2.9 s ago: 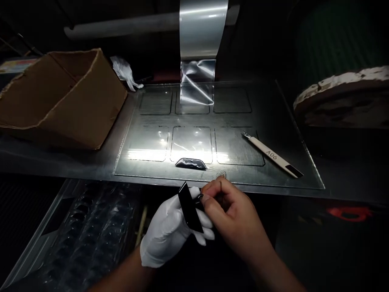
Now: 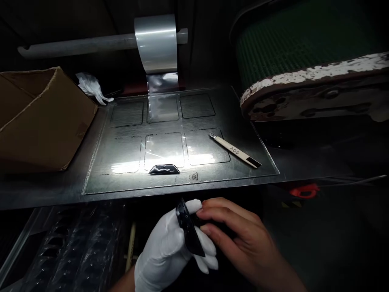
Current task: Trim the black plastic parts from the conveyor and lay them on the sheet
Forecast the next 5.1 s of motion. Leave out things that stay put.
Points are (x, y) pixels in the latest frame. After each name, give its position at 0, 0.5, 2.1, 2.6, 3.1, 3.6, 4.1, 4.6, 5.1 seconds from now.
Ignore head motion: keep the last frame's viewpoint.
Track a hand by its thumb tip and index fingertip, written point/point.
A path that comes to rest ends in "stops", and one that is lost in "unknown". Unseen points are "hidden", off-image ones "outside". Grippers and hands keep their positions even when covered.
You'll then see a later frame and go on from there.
black trapezoid plastic part: (189, 228) (185, 233) hidden hidden (146, 220) (147, 223) (157, 228) (159, 235) (159, 228)
cream utility knife: (235, 151) (235, 151) (235, 151) (235, 151) (225, 140) (166, 213) (174, 219) (178, 226) (176, 238)
left hand: (180, 226)/(197, 202) (178, 235)/(197, 211) unknown
right hand: (206, 228)/(197, 218) (194, 223)/(199, 231) unknown

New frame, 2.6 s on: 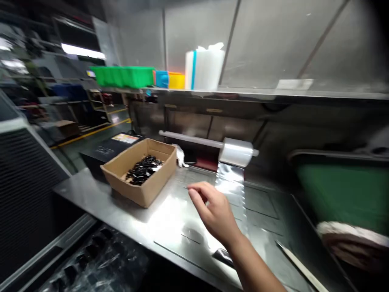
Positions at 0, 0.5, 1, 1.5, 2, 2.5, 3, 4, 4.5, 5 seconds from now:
cream utility knife: (301, 268) (295, 260) outside outside outside outside outside outside outside outside
right hand: (189, 192)/(185, 192) (299, 270)/(287, 255) outside outside outside outside outside outside outside outside

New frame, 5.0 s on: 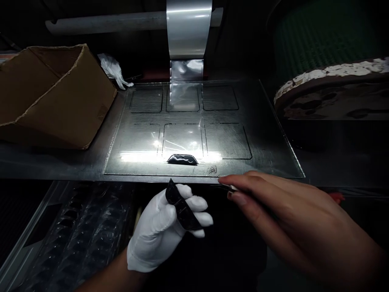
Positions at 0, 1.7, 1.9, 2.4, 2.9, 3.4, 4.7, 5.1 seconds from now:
black trapezoid plastic part: (183, 208) (182, 214) (184, 207) (186, 201) (181, 201) (179, 194) (168, 208) (182, 143)
cream utility knife: (230, 188) (253, 151) (266, 152) stops
red air blow gun: (336, 197) (336, 197) (336, 197) (283, 211) (238, 224) (289, 223) (320, 186) (320, 186)
left hand: (176, 203)/(189, 191) (185, 216)/(187, 204) unknown
right hand: (239, 199)/(221, 182) (249, 159)/(245, 155) (265, 190)/(263, 187) unknown

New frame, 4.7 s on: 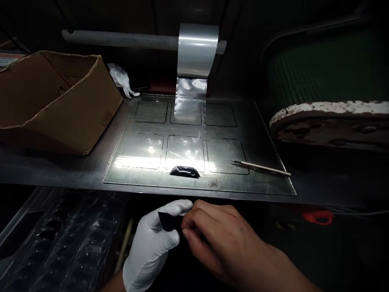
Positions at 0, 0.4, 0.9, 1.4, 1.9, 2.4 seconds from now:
black trapezoid plastic part: (172, 222) (185, 155) stops
cream utility knife: (262, 168) (262, 168) (253, 163) (242, 158) (205, 161) (255, 153)
left hand: (183, 230)/(182, 206) (169, 208)/(184, 200) (158, 205)/(172, 205) (171, 158)/(173, 145) (172, 162)/(175, 154) (184, 173)/(194, 169)
right hand: (189, 230)/(187, 235) (196, 155)/(200, 158) (228, 155)/(228, 154) (245, 165)/(237, 156) (213, 163)/(207, 162) (264, 167)/(255, 153)

